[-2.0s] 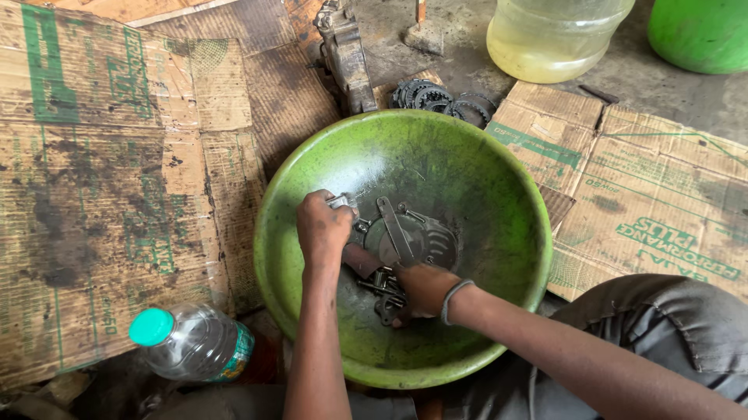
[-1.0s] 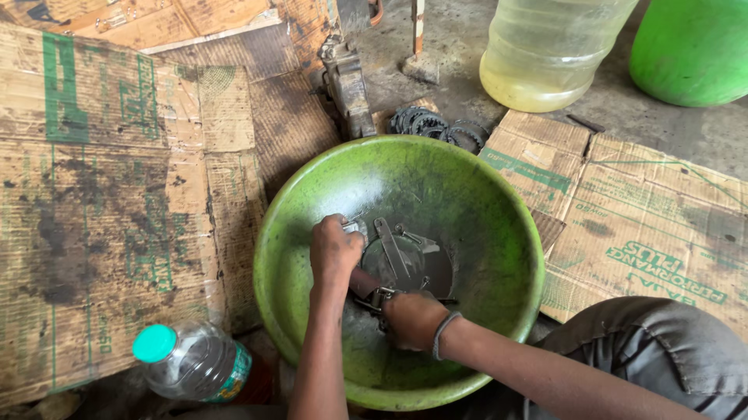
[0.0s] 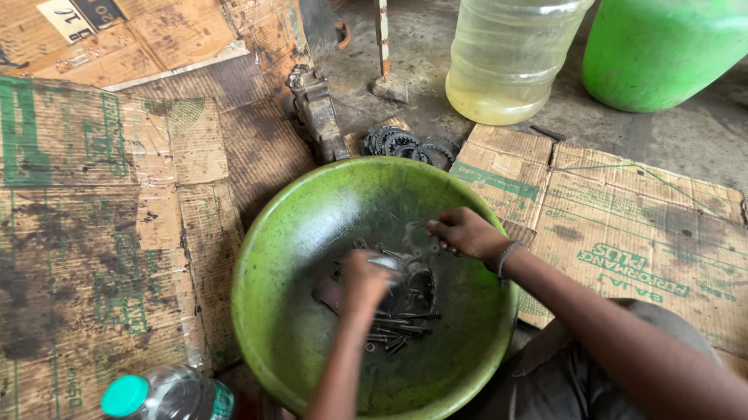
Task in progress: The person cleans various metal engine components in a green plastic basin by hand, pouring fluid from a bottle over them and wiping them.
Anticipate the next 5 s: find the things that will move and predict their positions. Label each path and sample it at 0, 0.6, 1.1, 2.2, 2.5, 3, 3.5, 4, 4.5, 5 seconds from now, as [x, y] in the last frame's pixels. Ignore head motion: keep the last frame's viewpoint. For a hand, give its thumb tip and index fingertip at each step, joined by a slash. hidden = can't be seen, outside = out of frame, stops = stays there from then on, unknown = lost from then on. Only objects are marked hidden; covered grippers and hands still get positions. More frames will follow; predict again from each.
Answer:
small cleaning brush with metal ferrule: [385, 266] [389, 249] [394, 233] [381, 230] [383, 234] [383, 231] [410, 272] [406, 228] [413, 233] [403, 221]
dark flanged metal engine part with round bore: [430, 237] [424, 239] [405, 243] [400, 243] [402, 240] [402, 243] [419, 226] [413, 237] [412, 218] [397, 214]
left hand: [395, 270]/[389, 264] [408, 289]/[411, 288] [394, 241]/[385, 224] [385, 236]/[383, 230] [386, 240]/[386, 233] [388, 244]/[381, 228] [417, 301]/[408, 292] [406, 244]/[393, 224] [411, 243]/[404, 242] [404, 233]/[395, 223]
right hand: [427, 224]/[436, 242] [420, 224]/[423, 232] [403, 251]/[397, 243] [400, 241]/[395, 234] [399, 236]/[398, 227] [401, 237]/[401, 241] [421, 219]/[416, 223] [414, 235]/[402, 232] [425, 216]/[417, 218] [413, 223]/[408, 222]

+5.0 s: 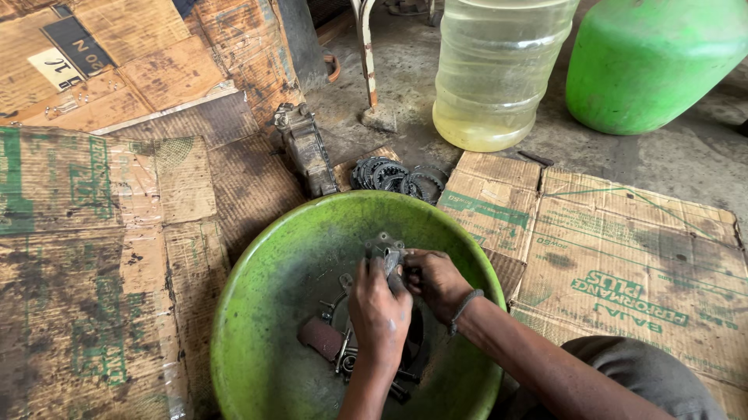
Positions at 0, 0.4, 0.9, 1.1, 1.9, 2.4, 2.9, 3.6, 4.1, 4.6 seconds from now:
small cleaning brush with metal ferrule: [392, 260] [395, 271] [370, 267] [371, 263] [373, 247] [387, 275] [411, 302] [388, 262] [369, 253] hidden
dark flanged metal engine part with round bore: [388, 249] [402, 261] [407, 246] [423, 246] [395, 257] [405, 258] [413, 251] [409, 274] [398, 277] [424, 252]
left hand: [393, 272]/[384, 262] [392, 282]/[393, 268] [373, 280]/[368, 272] [402, 319]/[396, 314] [368, 268]/[360, 258] [385, 294]/[380, 277] [400, 306]/[397, 308] [393, 279]/[382, 256] [372, 273]/[374, 266] [427, 342]/[421, 336]
right hand: [404, 258]/[399, 257] [409, 258]/[409, 262] [417, 237]/[411, 249] [429, 234]/[421, 242] [398, 247]/[397, 263] [405, 242]/[402, 259] [417, 237]/[414, 241] [402, 240]/[400, 279] [406, 254]/[392, 274] [430, 222]/[393, 237]

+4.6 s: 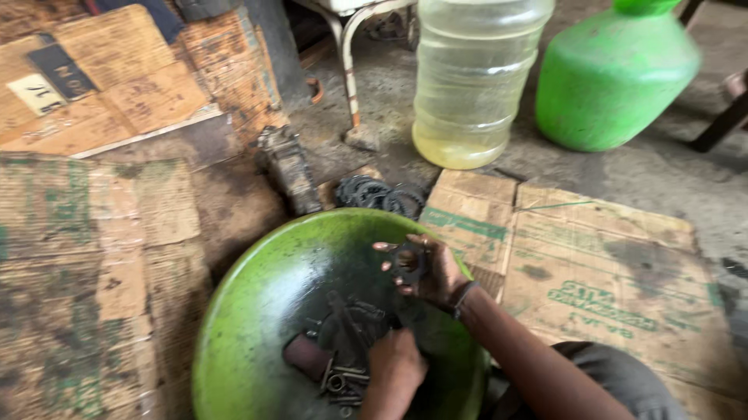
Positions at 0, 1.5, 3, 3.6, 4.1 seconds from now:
small cleaning brush with metal ferrule: hidden [350, 280] [400, 278] [391, 323] [392, 275]
dark flanged metal engine part with round bore: [408, 261] [406, 272] [391, 264] [405, 263] [381, 265]
left hand: [415, 352]/[408, 346] [349, 294]/[349, 291] [405, 288]/[403, 276] [389, 339]/[392, 343] [402, 286]/[393, 274]
right hand: [413, 232]/[378, 248] [405, 241]/[387, 252] [394, 247]/[380, 260] [408, 235]/[386, 246] [388, 239]/[367, 257]

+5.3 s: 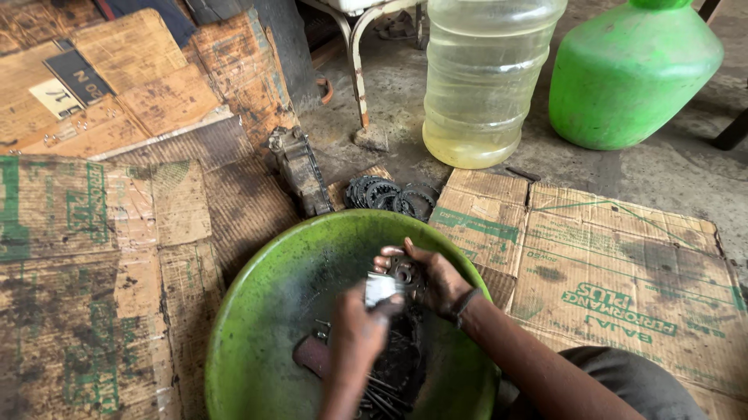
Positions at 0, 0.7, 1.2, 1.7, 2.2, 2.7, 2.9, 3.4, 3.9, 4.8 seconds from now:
small cleaning brush with metal ferrule: [381, 289] [397, 279] [391, 272] [385, 311] [377, 309] [372, 292] [351, 293] [390, 308] [282, 303] [307, 333]
dark flanged metal engine part with round bore: [406, 274] [406, 276] [406, 277] [420, 266] [412, 279] [402, 282] [406, 279] [403, 307] [374, 308] hidden
left hand: [396, 298]/[392, 291] [400, 287]/[393, 280] [392, 275]/[387, 271] [389, 320]/[386, 320] [385, 331]/[382, 322] [372, 316]/[364, 288] [350, 310]/[348, 293] [398, 310]/[390, 300] [281, 306]/[270, 307] [307, 334]/[294, 338]
right hand: [407, 240]/[383, 250] [404, 241]/[381, 256] [403, 228]/[380, 262] [421, 228]/[398, 246] [417, 238]/[392, 263] [385, 258]/[384, 268] [409, 248]/[399, 250] [395, 250]/[361, 292] [366, 327]/[371, 317] [366, 387]/[362, 378]

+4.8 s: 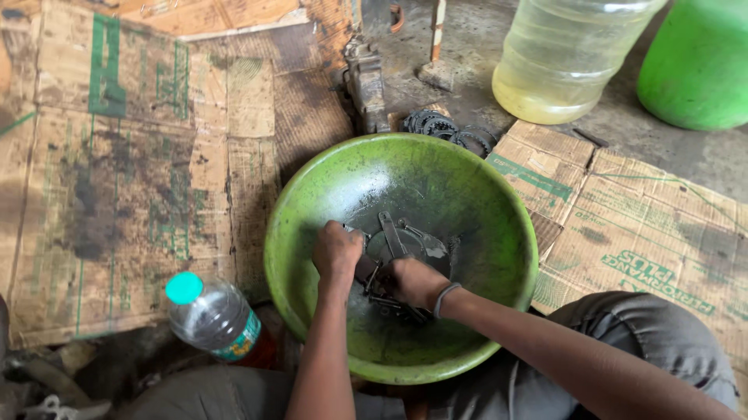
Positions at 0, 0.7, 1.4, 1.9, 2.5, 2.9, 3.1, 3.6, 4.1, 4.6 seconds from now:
small cleaning brush with metal ferrule: [354, 233] [428, 246] [407, 214] [396, 219] [408, 203] [394, 205] [421, 211] [428, 215] [436, 219] [394, 222]
dark flanged metal engine part with round bore: hidden [462, 226] [442, 243] [439, 229] [443, 229] [448, 231] [442, 239] [453, 230] [449, 234] [446, 238]
small shiny metal sleeve: hidden [440, 210] [424, 228] [424, 214] [429, 211] [438, 217] [437, 223] [443, 216] [437, 221] [432, 225]
left hand: [354, 233]/[342, 235] [426, 256]/[420, 250] [405, 224]/[410, 210] [404, 230]/[404, 229] [419, 211]/[418, 197] [391, 222]/[400, 201] [421, 218]/[418, 199] [426, 281]/[422, 271] [423, 232]/[430, 207] [391, 232]/[401, 212]
right hand: [395, 289]/[392, 282] [450, 199]/[447, 212] [429, 243]/[424, 235] [421, 218]/[419, 221] [442, 207]/[433, 206] [441, 203]/[441, 213] [436, 206]/[433, 222] [445, 198]/[444, 216] [439, 205]/[428, 210] [430, 209]/[430, 227]

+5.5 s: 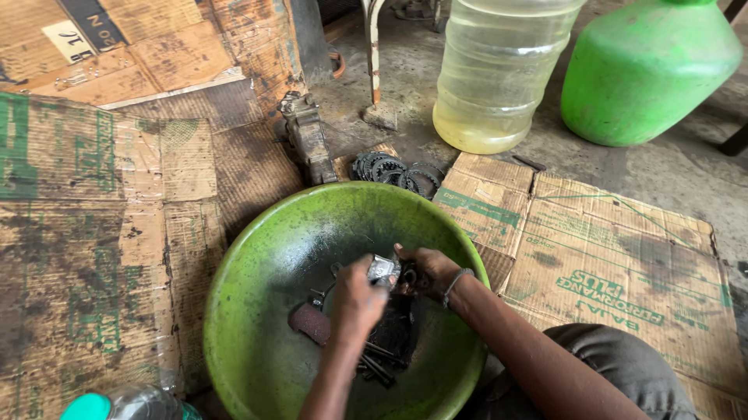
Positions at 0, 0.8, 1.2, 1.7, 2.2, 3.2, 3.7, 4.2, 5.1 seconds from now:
small cleaning brush with metal ferrule: [382, 270] [362, 260] [364, 252] [366, 252] [376, 245] [393, 233] stops
dark flanged metal engine part with round bore: [409, 278] [398, 289] [392, 291] [389, 295] [427, 256] [409, 280] [415, 283] [440, 255] [402, 290]
small shiny metal sleeve: [397, 267] [389, 271] [379, 274] [377, 286] [413, 239] [390, 267] [398, 268] [417, 242] [388, 271]
left hand: [392, 280]/[373, 264] [374, 271]/[368, 265] [372, 258]/[376, 242] [373, 260]/[381, 246] [394, 304]/[395, 306] [397, 239]/[401, 238] [390, 240]/[402, 238] [419, 303]/[409, 292] [402, 244]/[407, 239]
right hand: [393, 246]/[394, 261] [387, 248]/[385, 275] [380, 273]/[378, 276] [379, 273]/[379, 281] [424, 228]/[421, 235] [394, 260]/[389, 269] [399, 255]/[391, 264] [423, 235]/[416, 238] [390, 269]/[385, 276]

